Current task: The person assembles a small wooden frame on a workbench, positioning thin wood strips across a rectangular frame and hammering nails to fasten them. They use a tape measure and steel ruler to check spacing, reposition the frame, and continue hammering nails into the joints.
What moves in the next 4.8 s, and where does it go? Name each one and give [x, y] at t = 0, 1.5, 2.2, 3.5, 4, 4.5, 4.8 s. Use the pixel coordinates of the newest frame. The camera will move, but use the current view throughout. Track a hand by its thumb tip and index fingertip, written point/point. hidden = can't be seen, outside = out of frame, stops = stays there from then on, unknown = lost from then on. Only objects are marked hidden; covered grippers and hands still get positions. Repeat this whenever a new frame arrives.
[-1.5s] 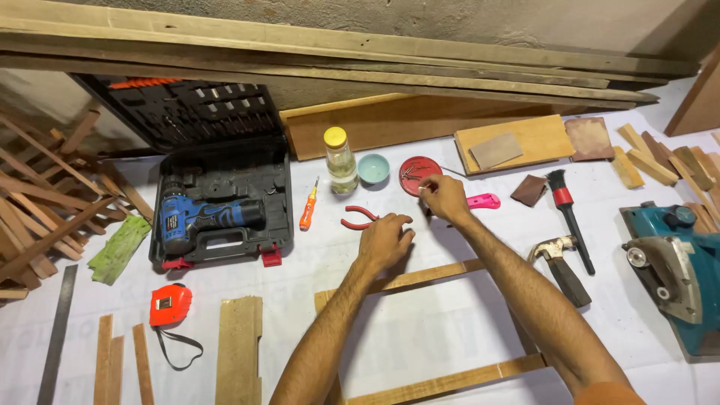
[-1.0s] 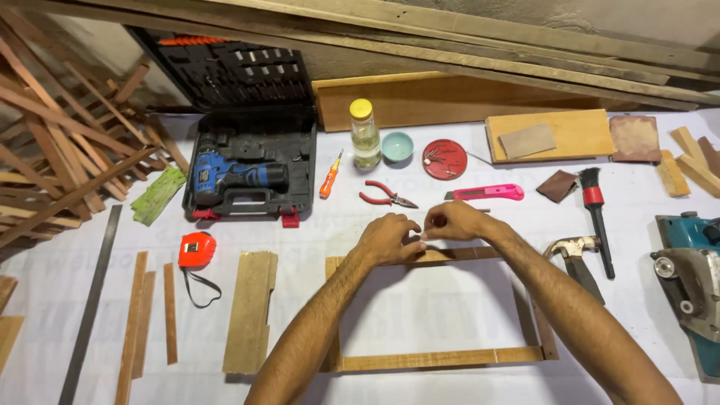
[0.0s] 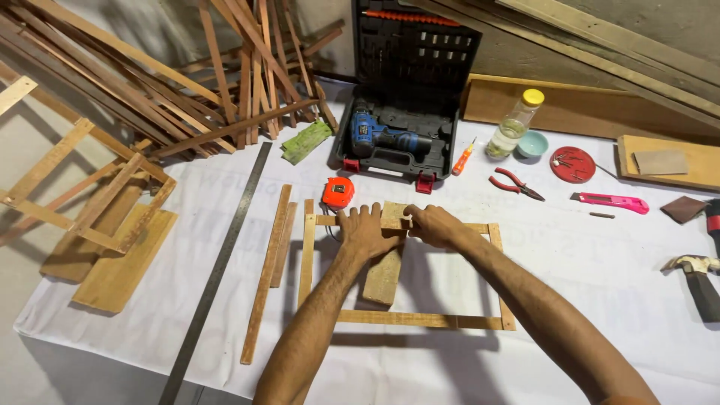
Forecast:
rectangular wooden frame: [405, 270] [559, 279] [516, 253] [507, 247] stops
thin wooden strip: [283, 245] [283, 245] [283, 245] [290, 234] [295, 248] [297, 247] [304, 229]
thick wooden block: [386, 254] [538, 259] stops
left hand: [404, 241]/[375, 210] [563, 240]/[529, 202] [521, 212]/[505, 205] [309, 217]/[299, 205] [288, 219]/[289, 206] [288, 220]/[285, 211] [302, 209]/[300, 207]
right hand: [408, 229]/[408, 216] [661, 237]/[665, 219] [612, 241]/[624, 225] [332, 224]/[330, 201] [300, 223]/[299, 198] [301, 228]/[305, 198] [307, 212]/[315, 188]

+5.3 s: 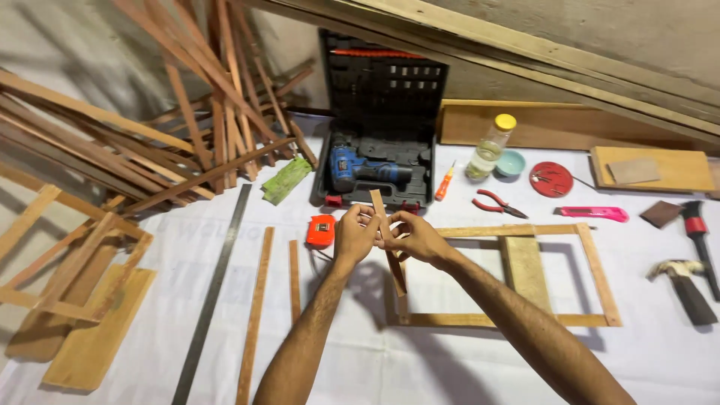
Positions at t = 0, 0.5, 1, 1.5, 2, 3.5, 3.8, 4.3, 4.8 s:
thin wooden strip: [388, 242] [514, 266] [539, 268] [535, 269] [535, 269] [534, 270] [536, 274] [530, 261] [530, 261]
left hand: [378, 215]/[374, 216] [508, 242]/[503, 231] [525, 264]/[519, 224] [524, 266]/[516, 225] [525, 266]/[518, 225] [526, 259]/[523, 226] [541, 221]/[536, 209] [535, 185]/[529, 178] [543, 177]/[539, 174]
right hand: [379, 243]/[385, 229] [510, 263]/[508, 253] [535, 267]/[532, 258] [535, 267]/[532, 259] [535, 268]/[532, 260] [539, 251]/[540, 245] [555, 214]/[553, 212] [539, 182]/[542, 184] [542, 177]/[540, 178]

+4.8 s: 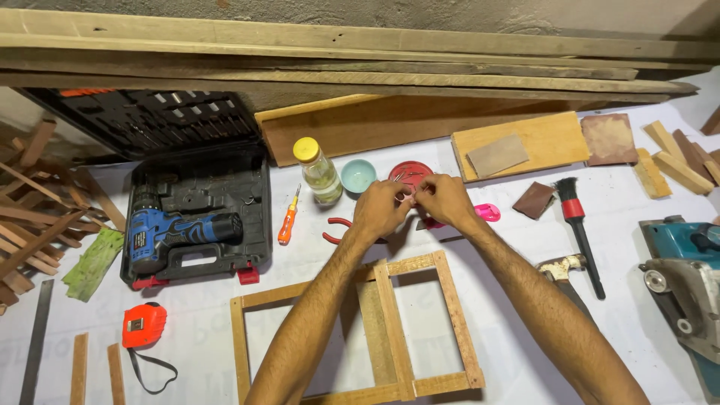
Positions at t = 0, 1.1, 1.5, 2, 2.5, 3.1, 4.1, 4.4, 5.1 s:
claw hammer: [567, 283] [560, 269] [551, 268] [454, 263] [430, 264] [430, 265] [417, 268] [417, 266] [456, 260]
small nail: [409, 196] [524, 254] [516, 260] [376, 270] [385, 265] [384, 263] [388, 265] [388, 265] hidden
left hand: [412, 201]/[410, 194] [529, 257]/[521, 251] [522, 265]/[512, 258] [379, 272]/[375, 266] [388, 267]/[382, 262] [383, 264]/[381, 258] [387, 271]/[383, 263] stops
right hand: [418, 193]/[420, 192] [549, 281]/[574, 256] [548, 272]/[561, 276] [440, 287]/[447, 281] [414, 279]/[421, 280] [413, 280]/[420, 274] [400, 286]/[410, 281] [400, 286]/[408, 275] [432, 277]/[460, 272]

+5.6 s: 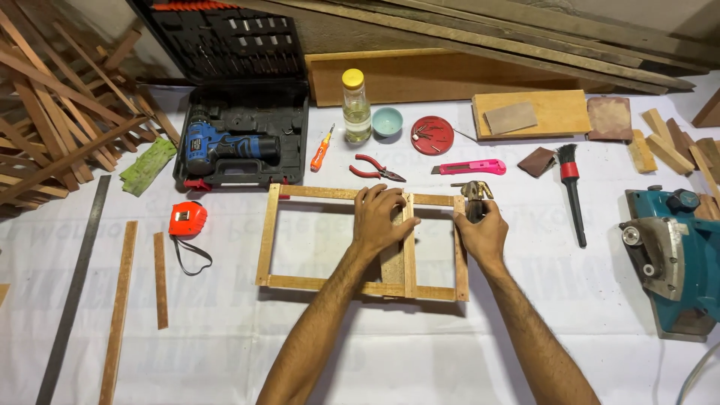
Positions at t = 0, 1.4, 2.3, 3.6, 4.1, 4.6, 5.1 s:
rectangular wooden frame: [363, 242] [366, 238] [365, 237] [365, 236] [368, 243] [379, 238] [367, 218]
thin wooden strip: [409, 245] [411, 243] [410, 241] [410, 242] [411, 246] [421, 233] [403, 213]
claw hammer: [475, 206] [435, 194] [432, 193] [424, 198] [480, 223] [494, 205] [481, 184]
left hand: [417, 221]/[402, 206] [419, 224]/[409, 208] [419, 222]/[408, 207] [415, 221]/[410, 208] [417, 276]/[414, 247] [424, 292]/[422, 272] [405, 261]/[403, 254]
right hand: [455, 214]/[475, 206] [429, 204]/[432, 199] [426, 204]/[432, 196] [421, 207]/[429, 201] [464, 232]/[483, 229] [475, 219]/[488, 208] [456, 193]/[467, 188]

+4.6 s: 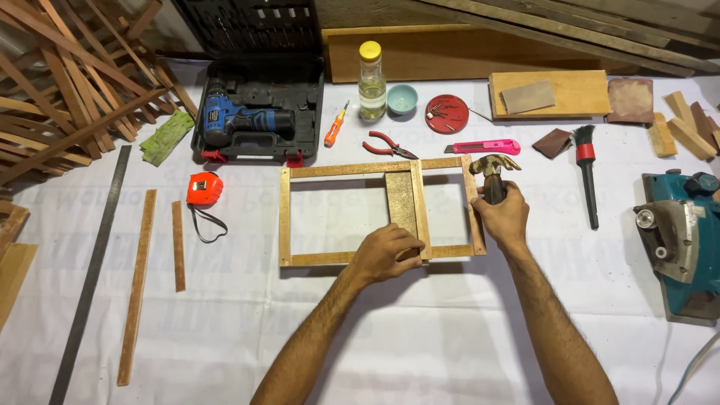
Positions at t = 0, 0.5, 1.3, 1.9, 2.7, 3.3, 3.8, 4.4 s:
rectangular wooden frame: [380, 214] [369, 195] [370, 191] [376, 196] [381, 181] stops
thin wooden strip: [421, 210] [404, 191] [410, 185] [410, 183] [413, 178] stops
claw hammer: [494, 183] [481, 163] [485, 162] [521, 209] [526, 200] stops
left hand: [422, 266]/[421, 247] [405, 236]/[403, 230] [412, 230]/[409, 223] [427, 224]/[423, 218] [445, 115]/[442, 111] [433, 106]/[434, 103] [430, 103]/[431, 100] [439, 100]/[438, 93]
right hand: [475, 199]/[488, 189] [458, 173]/[468, 168] [463, 168]/[474, 164] [513, 216]/[527, 208] [479, 124]/[476, 116] [456, 101]/[458, 99] [449, 114]/[446, 109] [450, 101]/[454, 102]

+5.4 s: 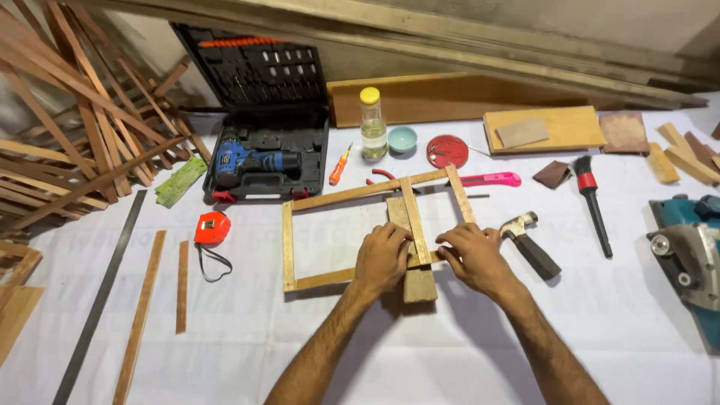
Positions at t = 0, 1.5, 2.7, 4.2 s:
claw hammer: [529, 245] [529, 245] [529, 245] [541, 226]
left hand: [408, 245]/[410, 239] [432, 252]/[431, 246] [437, 254]/[435, 248] [533, 244]/[533, 234]
right hand: [441, 254]/[440, 245] [436, 265]/[438, 256] [440, 266]/[444, 255] [540, 241]/[547, 234]

